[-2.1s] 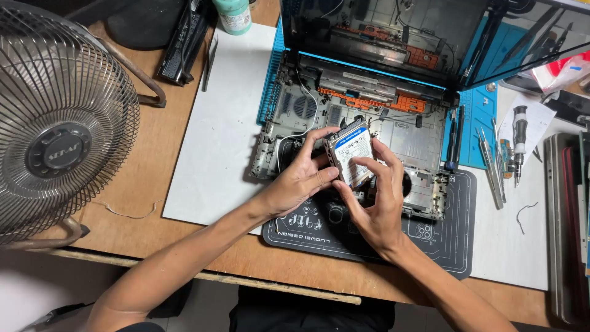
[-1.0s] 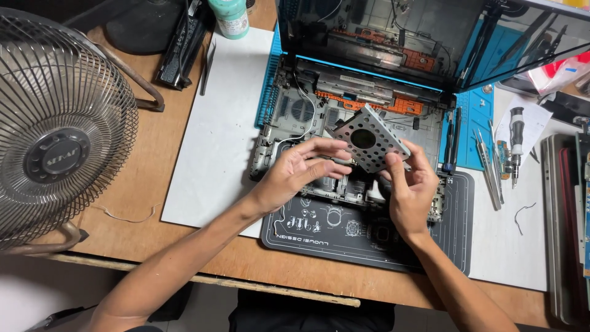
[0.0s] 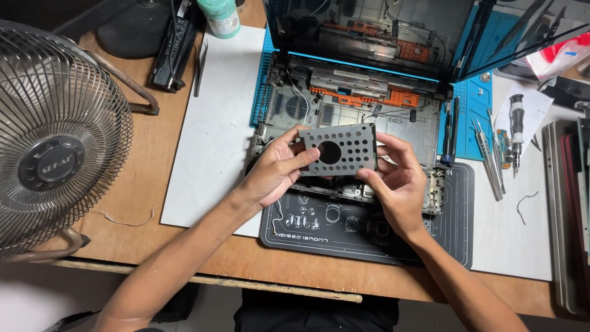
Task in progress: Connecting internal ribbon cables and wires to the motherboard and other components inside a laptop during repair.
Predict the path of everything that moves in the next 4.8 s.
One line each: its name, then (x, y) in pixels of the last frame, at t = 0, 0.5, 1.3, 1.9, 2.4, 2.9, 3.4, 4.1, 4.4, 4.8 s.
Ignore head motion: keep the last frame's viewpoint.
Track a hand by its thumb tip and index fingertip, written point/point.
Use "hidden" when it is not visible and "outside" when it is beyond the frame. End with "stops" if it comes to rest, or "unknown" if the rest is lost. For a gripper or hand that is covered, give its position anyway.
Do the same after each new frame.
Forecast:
right hand: (362, 169)/(380, 134) (368, 152)/(381, 127) (374, 149)/(377, 149) (371, 149)/(378, 137) (378, 147)/(371, 135) (380, 147)/(370, 133) (378, 148)/(370, 132) (372, 154)/(377, 126) (363, 162)/(373, 128) (363, 166)/(375, 133)

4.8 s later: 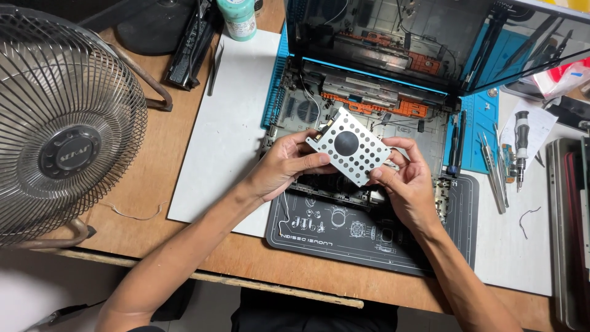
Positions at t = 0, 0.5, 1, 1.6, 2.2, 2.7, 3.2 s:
hard drive in perforated metal caddy: (351, 148) (349, 148) (265, 98) (235, 98) (234, 81) (247, 85) (238, 85)
left hand: (331, 158)/(336, 138) (331, 156)/(334, 130) (252, 83)/(256, 69) (220, 86)/(220, 69) (227, 80)/(217, 55) (250, 97)/(258, 86) (251, 103)/(259, 84)
right hand: (372, 171)/(385, 140) (362, 180)/(382, 154) (371, 168)/(373, 156) (381, 162)/(379, 154) (375, 166)/(374, 159) (374, 164)/(372, 157) (368, 169)/(367, 160)

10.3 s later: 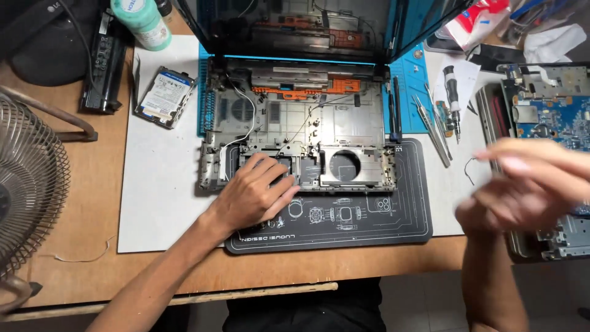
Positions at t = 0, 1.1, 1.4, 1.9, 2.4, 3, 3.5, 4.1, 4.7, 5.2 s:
thin black laptop wire: (336, 100) (336, 100) (336, 100) (336, 100) (347, 92) (362, 83) (353, 85) (362, 87) stops
left hand: (296, 189)/(291, 178) (371, 156)/(366, 152) (347, 126)/(340, 124) (327, 109)/(335, 93) (351, 79)/(355, 85) (360, 86)/(364, 90) (349, 88)/(350, 96) (358, 94)/(358, 101) (359, 91)/(362, 90) (353, 99)/(358, 93)
right hand: (496, 204)/(523, 200) (383, 125)/(384, 122) (384, 129)/(385, 124) (389, 117)/(389, 113) (376, 90)/(374, 79) (371, 90)/(367, 78) (370, 90)/(366, 81) (371, 92)/(366, 80) (394, 88)/(385, 78) (396, 111)/(395, 104)

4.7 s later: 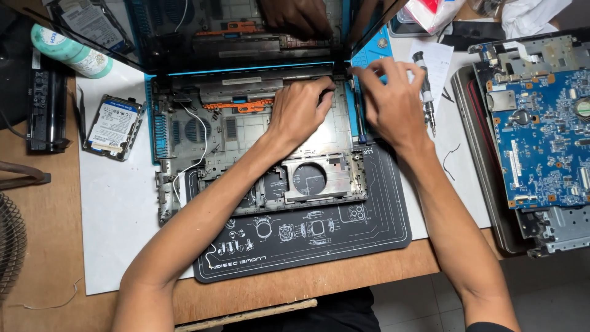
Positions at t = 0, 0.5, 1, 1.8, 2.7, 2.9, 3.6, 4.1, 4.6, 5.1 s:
black pry tool (spudger): (360, 103) (360, 103) (360, 103) (399, 88) (368, 78) (365, 78) (367, 85) (378, 78) stops
thin black laptop wire: (330, 89) (331, 89) (327, 87) (326, 87) (323, 88) (322, 87) (327, 90) (322, 87) (323, 84) (321, 80)
left hand: (329, 91)/(334, 90) (326, 99)/(331, 91) (324, 100)/(334, 86) (324, 99)/(333, 89) (323, 96)/(326, 94) (323, 96)/(325, 95) (325, 94)/(325, 96) (322, 89)/(323, 91) (322, 87)/(322, 89) (313, 83)/(318, 86)
right hand: (368, 83)/(357, 74) (374, 108)/(372, 101) (367, 121)/(367, 104) (380, 87)/(383, 82) (356, 76)/(348, 72) (354, 78)/(345, 73) (354, 82)/(344, 79) (368, 80)/(359, 81) (367, 78)/(358, 81) (363, 80)/(356, 80)

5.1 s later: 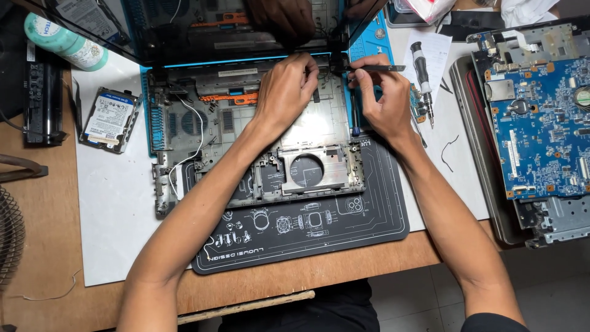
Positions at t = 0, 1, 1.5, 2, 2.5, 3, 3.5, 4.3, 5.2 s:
thin black laptop wire: (316, 71) (317, 69) (320, 73) (325, 78) (324, 80) (323, 82) (300, 82) (302, 100) (311, 106)
left hand: (309, 74)/(314, 78) (313, 72)/(315, 74) (315, 75)/(315, 80) (326, 80)/(322, 84) (323, 82)/(319, 85) (317, 85)/(318, 91) (294, 80)/(299, 88) (298, 97)/(299, 102) (307, 110)/(313, 111)
right hand: (358, 70)/(352, 71) (367, 63)/(360, 60) (361, 70)/(358, 68) (360, 70)/(356, 69) (355, 75)/(353, 73) (353, 74)/(353, 72) (358, 72)/(356, 71) (356, 76)/(355, 77) (368, 67)/(368, 67)

